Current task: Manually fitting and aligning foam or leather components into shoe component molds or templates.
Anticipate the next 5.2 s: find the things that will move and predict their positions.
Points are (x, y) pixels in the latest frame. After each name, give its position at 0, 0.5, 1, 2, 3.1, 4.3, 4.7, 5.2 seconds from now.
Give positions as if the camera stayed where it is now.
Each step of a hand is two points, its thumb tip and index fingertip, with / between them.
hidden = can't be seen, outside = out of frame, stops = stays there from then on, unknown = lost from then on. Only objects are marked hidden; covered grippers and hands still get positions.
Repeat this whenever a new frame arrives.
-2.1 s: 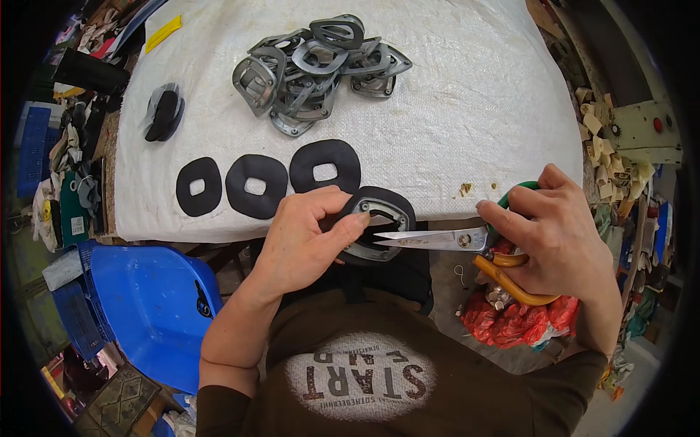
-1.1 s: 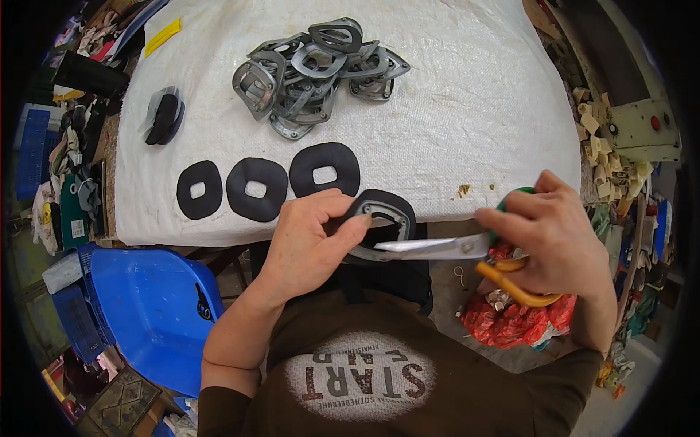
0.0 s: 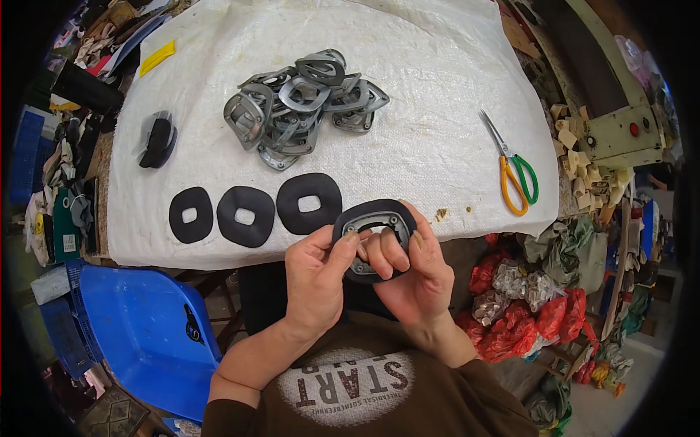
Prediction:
gray ring frame with black fabric cover: (374, 239) (363, 234) (359, 235) (369, 239) (366, 237) (371, 240) (367, 232) (365, 230)
left hand: (352, 235)/(366, 229) (340, 229)/(353, 223) (338, 226)/(351, 222) (343, 232)/(363, 224) (336, 240)/(313, 189) (343, 249)/(321, 208) (340, 244)/(317, 204) (347, 239)/(329, 208)
right hand: (429, 241)/(399, 196) (391, 280)/(392, 233) (381, 282)/(364, 266) (413, 224)/(400, 179) (374, 292)/(369, 260) (382, 266)/(379, 213) (381, 258)/(395, 197) (384, 246)/(396, 197)

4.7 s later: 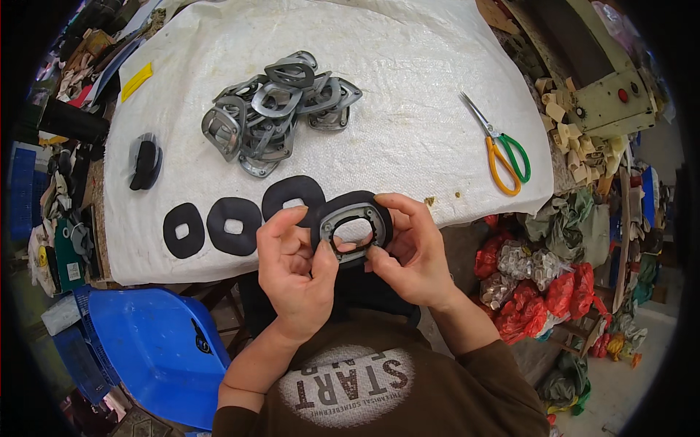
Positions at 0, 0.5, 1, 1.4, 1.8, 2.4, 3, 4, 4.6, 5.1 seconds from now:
left hand: (325, 244)/(298, 207) (333, 239)/(312, 210) (330, 234)/(339, 225) (332, 234)/(343, 229) (331, 233)/(342, 231) (340, 233)/(344, 235) (345, 236)/(340, 241) (331, 227)/(344, 230) (351, 252)/(356, 237) (318, 229)/(320, 224)
right hand: (370, 254)/(377, 191) (371, 241)/(379, 191) (375, 230)/(385, 190) (374, 227)/(384, 190) (376, 228)/(382, 197) (371, 230)/(380, 202) (369, 224)/(378, 182) (371, 219)/(374, 183) (382, 209)/(390, 172) (365, 228)/(373, 189)

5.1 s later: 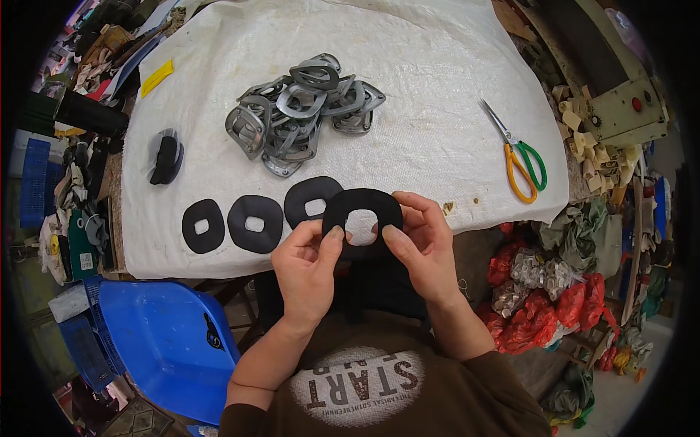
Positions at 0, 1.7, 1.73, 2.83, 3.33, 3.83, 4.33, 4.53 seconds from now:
gray ring frame with black fabric cover: (362, 224) (351, 232) (352, 232) (345, 236) (355, 248) (353, 244) (355, 249) (361, 254)
left hand: (340, 229)/(342, 224) (339, 236)/(340, 236) (339, 237)/(339, 234) (329, 237)/(328, 224) (341, 246)/(341, 235) (345, 245)/(346, 232) (342, 247)/(342, 231) (350, 251)/(349, 235)
right hand: (387, 230)/(395, 192) (379, 244)/(381, 225) (379, 245)/(380, 229) (379, 244)/(381, 239) (393, 262)/(391, 251) (395, 243)/(385, 231) (393, 246)/(386, 245) (398, 255)/(391, 255)

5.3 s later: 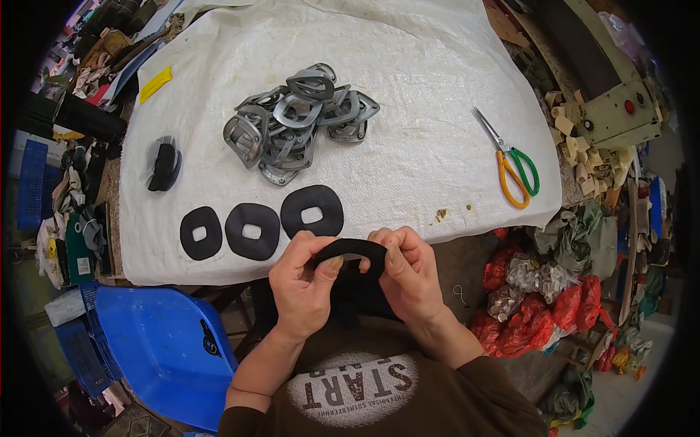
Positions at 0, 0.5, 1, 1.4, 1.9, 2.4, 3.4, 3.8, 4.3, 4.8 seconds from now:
gray ring frame with black fabric cover: (350, 258) (356, 263) (348, 259) (357, 272) (345, 263) (360, 278) (362, 260) (356, 243) (350, 257) (348, 258)
left hand: (344, 256)/(340, 242) (349, 260)/(349, 247) (346, 258)/(342, 243) (351, 264)/(348, 250) (346, 262)/(344, 249) (355, 271)/(357, 258) (352, 266)/(355, 248) (349, 254)/(332, 215) (340, 259)/(341, 253) (342, 261)/(338, 255)
right hand: (390, 252)/(383, 255) (394, 255)/(373, 249) (385, 253)/(381, 256) (390, 263)/(377, 262) (379, 259)/(378, 265) (388, 264)/(362, 249) (383, 251)/(369, 234) (373, 254)/(375, 254) (390, 240)/(381, 245) (387, 253)/(380, 256)

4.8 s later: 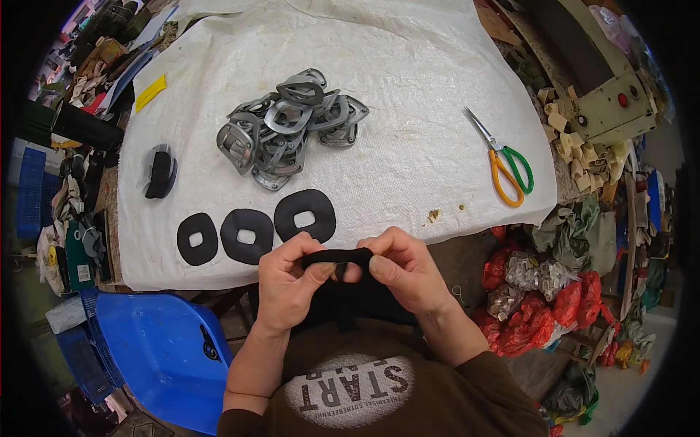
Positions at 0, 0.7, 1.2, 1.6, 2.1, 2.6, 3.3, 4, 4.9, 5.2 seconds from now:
gray ring frame with black fabric cover: (339, 260) (338, 274) (339, 274) (340, 269) (341, 272) (338, 274) (335, 275) (347, 282) (336, 268) (332, 269)
left hand: (333, 263)/(330, 257) (337, 274)/(329, 267) (339, 275)/(332, 267) (341, 270)/(335, 263) (344, 273)/(339, 263) (346, 276)/(341, 266) (342, 278)/(339, 268) (342, 281)/(348, 267) (334, 269)/(330, 263) (335, 270)/(328, 263)
right hand: (377, 254)/(372, 257) (379, 263)/(380, 270) (380, 261)/(359, 259) (375, 257)/(368, 259) (388, 252)/(362, 254) (374, 260)/(373, 266) (373, 274)/(371, 274) (367, 260)/(358, 255) (373, 263)/(370, 267) (371, 265)/(368, 268)

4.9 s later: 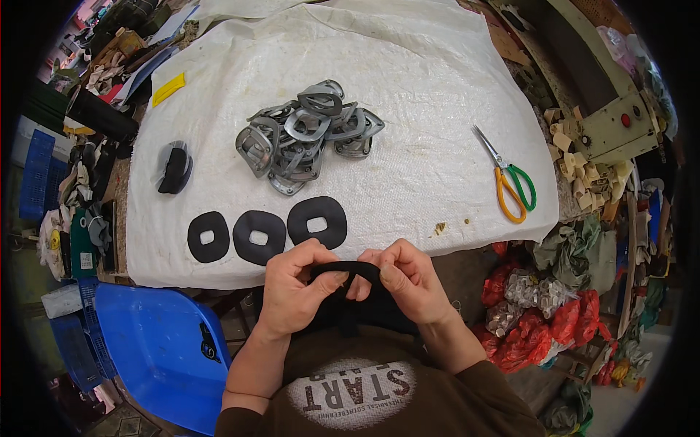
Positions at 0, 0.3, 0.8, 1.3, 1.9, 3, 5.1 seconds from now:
gray ring frame with black fabric cover: (347, 273) (343, 273) (360, 286) (347, 266) (350, 252) (355, 267) (350, 269)
left hand: (345, 273)/(340, 267) (346, 275)/(339, 268) (369, 281)/(363, 274) (352, 267)/(343, 260) (349, 257)/(344, 256) (350, 269)/(342, 262) (352, 272)/(344, 270)
right hand: (383, 270)/(379, 273) (381, 272)/(378, 274) (382, 266)/(381, 273) (385, 275)/(378, 261) (382, 260)/(375, 247) (391, 273)/(385, 273) (386, 265)/(377, 260)

